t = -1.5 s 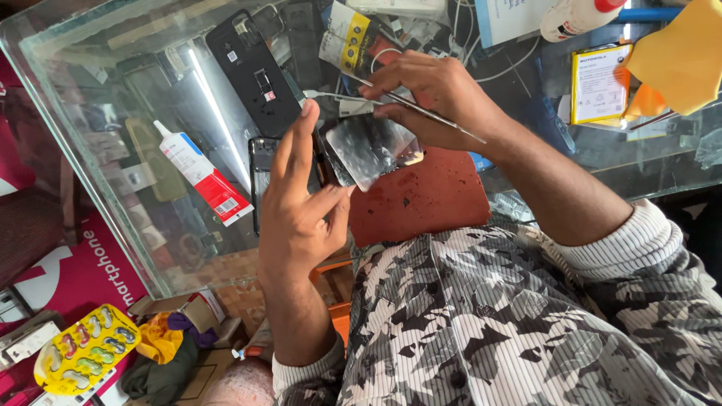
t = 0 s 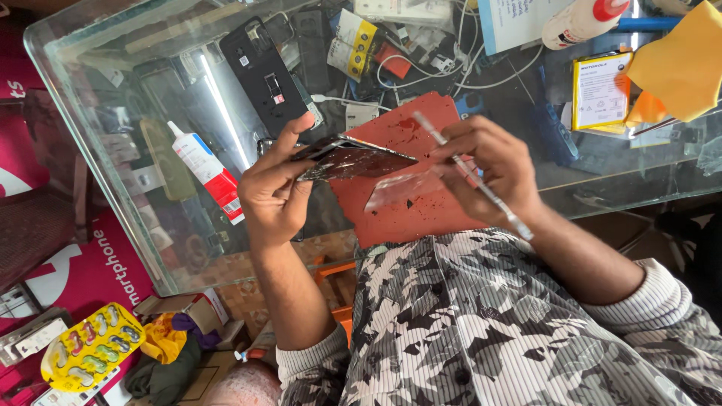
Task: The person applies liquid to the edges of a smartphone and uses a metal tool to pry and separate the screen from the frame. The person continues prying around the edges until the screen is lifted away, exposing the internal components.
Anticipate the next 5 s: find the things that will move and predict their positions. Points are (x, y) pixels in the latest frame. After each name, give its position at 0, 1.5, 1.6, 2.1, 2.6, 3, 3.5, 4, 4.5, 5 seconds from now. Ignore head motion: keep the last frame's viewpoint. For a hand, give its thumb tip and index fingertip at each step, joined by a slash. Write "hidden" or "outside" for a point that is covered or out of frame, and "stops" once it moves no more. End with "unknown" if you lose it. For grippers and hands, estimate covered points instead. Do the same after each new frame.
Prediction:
opened smartphone with loose screen: (352, 158) (343, 161) (342, 162) (349, 159) (362, 158) (367, 163) (366, 165) (368, 167) (363, 169) (378, 177)
thin metal pry tool: (472, 176) (480, 188) (479, 194) (477, 202) (498, 120) (485, 177) (485, 151) (486, 134) (461, 174) (490, 171)
clear glass screen panel with black border: (404, 188) (418, 198) stops
left hand: (313, 168)/(318, 156) (356, 159)/(322, 135) (359, 160)/(322, 135) (375, 162)/(335, 141) (395, 168)/(351, 139) (403, 175)/(360, 148) (400, 179)/(356, 145) (403, 182)/(364, 154) (397, 182)/(358, 151) (408, 194)/(373, 171)
right hand: (440, 165)/(443, 151) (424, 188)/(422, 178) (422, 187)/(422, 178) (418, 181)/(416, 175) (427, 161)/(426, 158) (421, 185)/(425, 179) (422, 178)/(425, 173) (425, 169)/(423, 169) (425, 179)/(425, 171) (439, 189)/(445, 192)

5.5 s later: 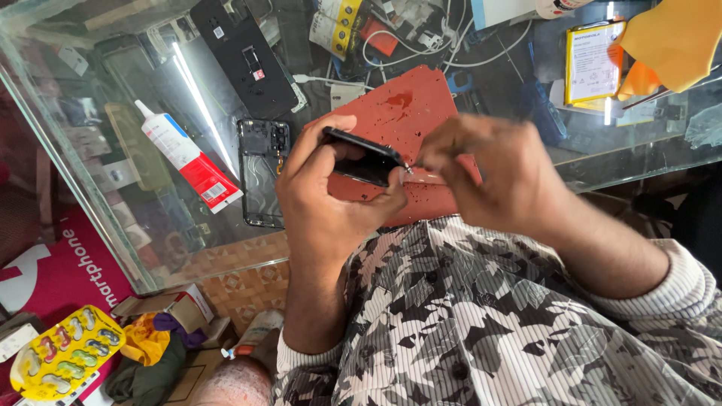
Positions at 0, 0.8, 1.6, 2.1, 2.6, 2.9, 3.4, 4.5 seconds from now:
opened smartphone with loose screen: (363, 155) (370, 156) (367, 156) (365, 159) (364, 157) (365, 157) (368, 157) (335, 155)
thin metal pry tool: (463, 153) (480, 164) (473, 132) (462, 126) (460, 114) (458, 111) (459, 105) (487, 185)
left hand: (394, 170)/(357, 149) (401, 174)/(365, 153) (399, 175)/(361, 153) (395, 178)/(359, 156) (395, 178)/(360, 155) (396, 178)/(360, 154) (398, 181)/(361, 155) (346, 166)/(325, 152)
right hand: (435, 158)/(434, 162) (425, 174)/(429, 166) (420, 164)/(429, 159) (415, 165)/(420, 158) (410, 159)/(423, 159) (413, 157)/(426, 155) (416, 154)/(429, 154) (429, 175)/(426, 169)

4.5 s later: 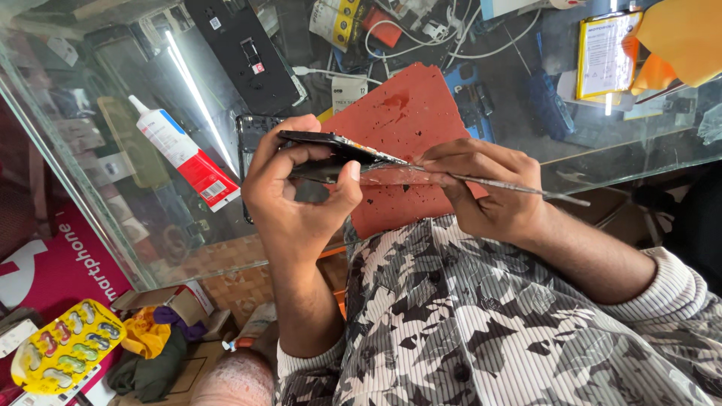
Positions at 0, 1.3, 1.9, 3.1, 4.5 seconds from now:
opened smartphone with loose screen: (338, 153) (354, 162) (365, 162) (368, 167) (375, 113)
thin metal pry tool: (496, 184) (474, 140) (473, 106) (463, 144) (454, 191)
left hand: (351, 164)/(329, 150) (375, 189)/(346, 156) (387, 195)/(354, 154) (397, 197)/(359, 156) (388, 162)/(297, 96)
right hand: (435, 173)/(433, 167) (429, 157)/(428, 156) (430, 142)/(431, 153) (429, 166)/(433, 166) (422, 183)/(423, 170)

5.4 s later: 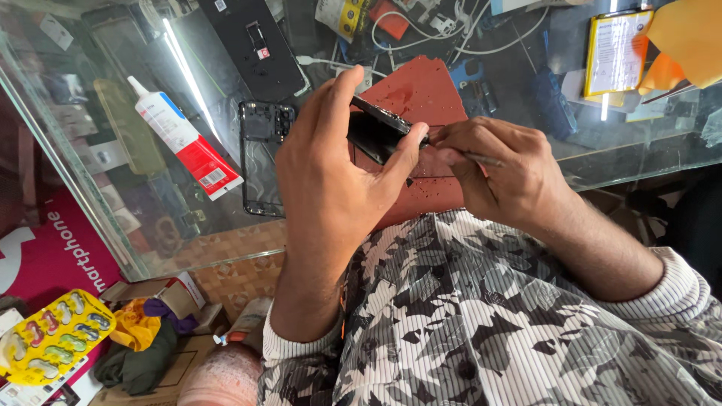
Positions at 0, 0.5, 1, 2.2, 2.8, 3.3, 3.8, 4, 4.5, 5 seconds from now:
opened smartphone with loose screen: (380, 127) (377, 131) (375, 133) (360, 132) (359, 139) (348, 160) (351, 164) (356, 176) (354, 201) (356, 196)
thin metal pry tool: (468, 156) (465, 137) (470, 128) (496, 135) (537, 180) (508, 148) (501, 119) (502, 118) (502, 113) (497, 112)
left hand: (419, 131)/(358, 70) (414, 134)/(355, 80) (410, 133)/(350, 85) (369, 127)/(316, 101) (357, 156)/(306, 106) (343, 206)/(301, 139) (341, 218)/(299, 152) (328, 235)/(292, 166) (308, 261)/(270, 186) (309, 256)/(269, 185)
right hand: (443, 151)/(448, 148) (442, 140)/(443, 136) (448, 129)/(448, 135) (461, 120)/(458, 136) (481, 154)/(483, 159) (488, 132)/(483, 137) (489, 121)/(494, 131) (490, 121)/(495, 130) stops

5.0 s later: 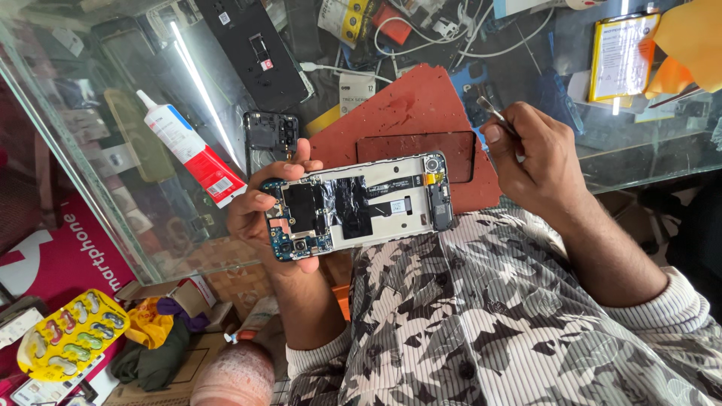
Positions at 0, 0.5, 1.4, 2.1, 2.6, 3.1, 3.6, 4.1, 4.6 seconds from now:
opened smartphone with loose screen: (359, 205) (365, 201) (405, 174) (407, 180) (406, 181) (402, 183) (398, 184) (405, 191) (401, 189)
thin metal pry tool: (500, 117) (498, 121) (427, 138) (429, 134) (433, 138) (424, 138) (422, 142) (405, 160) (407, 159)
left hand: (313, 265)/(272, 196) (327, 264)/(290, 194) (407, 219)/(382, 161) (414, 221)/(394, 167) (408, 217)/(390, 168) (406, 215)/(389, 170) (394, 217)/(378, 170) (407, 224)/(389, 169) (393, 221)/(372, 183)
right hand: (491, 127)/(503, 134) (487, 131)/(498, 135) (419, 174)/(423, 138) (424, 165)/(432, 151) (422, 169)/(424, 147) (418, 168)/(421, 155) (418, 167)/(423, 151) (428, 169)/(430, 151) (423, 165)/(426, 149)

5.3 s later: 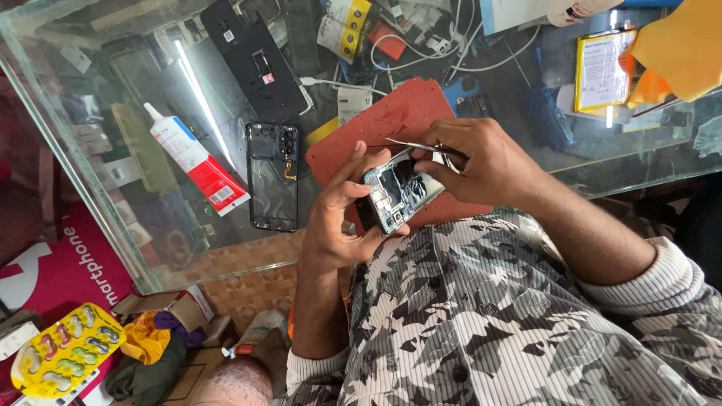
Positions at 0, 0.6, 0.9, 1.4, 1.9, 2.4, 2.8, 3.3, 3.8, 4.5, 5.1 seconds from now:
opened smartphone with loose screen: (404, 187) (401, 189) (409, 185) (406, 187) (398, 198) (416, 178) (402, 187) (400, 172) (404, 168) (393, 162) (390, 163)
thin metal pry tool: (429, 148) (414, 160) (435, 147) (414, 149) (397, 167) (452, 127) (410, 142) (420, 164) (403, 153) (394, 174) (451, 157)
left hand: (384, 223)/(368, 186) (391, 223)/(373, 182) (391, 223)/(368, 178) (398, 221)/(373, 181) (415, 228)/(393, 183) (414, 220)/(389, 177) (415, 223)/(402, 182) (407, 211)/(387, 163) (402, 206)/(383, 144) (387, 198)/(367, 138) (368, 200)/(347, 144)
right hand: (421, 170)/(419, 152) (429, 169)/(431, 153) (433, 167)/(436, 146) (427, 170)/(431, 159) (412, 184)/(395, 170) (431, 165)/(449, 151) (417, 173)/(398, 171) (419, 180)/(416, 164) (420, 171)/(413, 159) (432, 158)/(409, 153) (464, 147)/(462, 141)

